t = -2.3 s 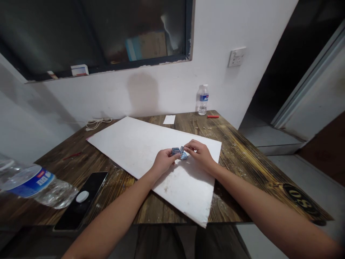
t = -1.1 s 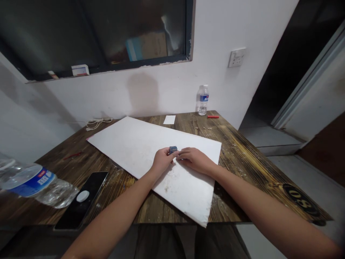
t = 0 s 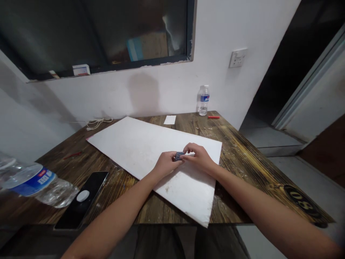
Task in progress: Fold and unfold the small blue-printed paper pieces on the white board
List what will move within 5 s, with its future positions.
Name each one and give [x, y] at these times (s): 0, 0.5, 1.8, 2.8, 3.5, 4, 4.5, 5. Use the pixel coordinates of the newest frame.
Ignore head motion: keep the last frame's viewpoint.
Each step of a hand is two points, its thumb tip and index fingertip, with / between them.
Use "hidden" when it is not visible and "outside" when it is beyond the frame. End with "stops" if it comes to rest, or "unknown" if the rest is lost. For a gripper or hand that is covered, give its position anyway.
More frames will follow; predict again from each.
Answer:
right hand: [181, 156]/[184, 155] [182, 150]/[187, 153] [182, 151]/[185, 155] [185, 153]/[185, 152] [184, 149]/[187, 152] [187, 150]/[187, 153] [182, 153]/[184, 156] [180, 156]/[185, 158]

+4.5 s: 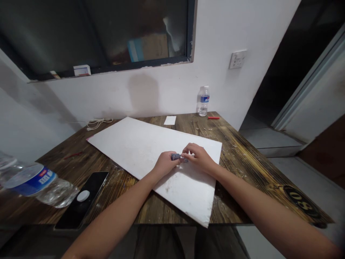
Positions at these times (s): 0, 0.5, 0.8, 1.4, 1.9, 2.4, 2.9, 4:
left hand: [184, 159]/[177, 164] [182, 161]/[178, 165] [183, 156]/[183, 160] [182, 154]/[181, 160] [182, 155]/[181, 160] [183, 156]/[181, 161] [183, 157]/[181, 163] [182, 155]/[182, 159]
right hand: [182, 153]/[184, 156] [180, 157]/[185, 159] [183, 151]/[186, 154] [186, 149]/[189, 150] [188, 154]/[186, 155] [183, 152]/[186, 155] [181, 155]/[184, 159] [184, 151]/[186, 154]

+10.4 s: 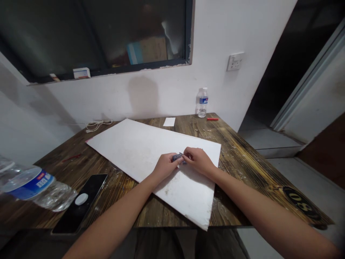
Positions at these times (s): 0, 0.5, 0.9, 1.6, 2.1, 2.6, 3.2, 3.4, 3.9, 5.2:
blue-printed paper piece: [182, 156] [182, 156] [182, 156] [181, 156] [181, 156] [182, 156] [183, 156] [183, 155] [191, 143] [188, 149]
left hand: [183, 159]/[181, 164] [183, 159]/[181, 164] [183, 159]/[180, 165] [183, 159]/[180, 165] [182, 159]/[180, 164] [182, 159]/[180, 164] [178, 154]/[176, 159] [178, 154]/[176, 158] [181, 158]/[179, 162] [177, 154]/[177, 158]
right hand: [184, 156]/[185, 158] [184, 156]/[185, 158] [184, 157]/[185, 159] [184, 157]/[185, 159] [184, 157]/[184, 159] [184, 156]/[185, 159] [184, 154]/[185, 157] [185, 153]/[186, 156] [195, 141]/[195, 146] [191, 147]/[192, 151]

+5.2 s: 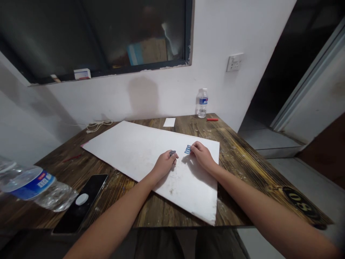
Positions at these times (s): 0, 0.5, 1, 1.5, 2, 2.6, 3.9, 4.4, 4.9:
blue-printed paper piece: [188, 150] [183, 157] [182, 160] [182, 160] [182, 160] hidden hidden hidden hidden
right hand: [191, 147]/[192, 151] [185, 154]/[186, 158] [185, 154]/[185, 156] [181, 154]/[184, 157] [185, 149]/[187, 152] [188, 155]/[186, 158] [183, 152]/[186, 156] [187, 146]/[188, 151] [185, 149]/[185, 152]

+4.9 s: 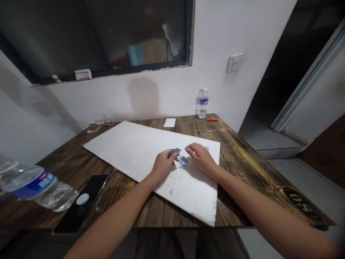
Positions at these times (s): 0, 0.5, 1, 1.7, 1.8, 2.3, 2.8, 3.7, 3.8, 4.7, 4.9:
blue-printed paper piece: hidden [182, 153] [185, 155] [183, 163] [183, 163] hidden hidden hidden hidden hidden hidden
right hand: [186, 149]/[185, 153] [185, 150]/[187, 155] [188, 149]/[190, 155] [182, 156]/[183, 157] [182, 156]/[183, 158] [183, 154]/[185, 156] [187, 148]/[188, 151] [185, 153]/[185, 153] [183, 154]/[184, 154] [179, 166]/[180, 164] [180, 164]/[181, 162]

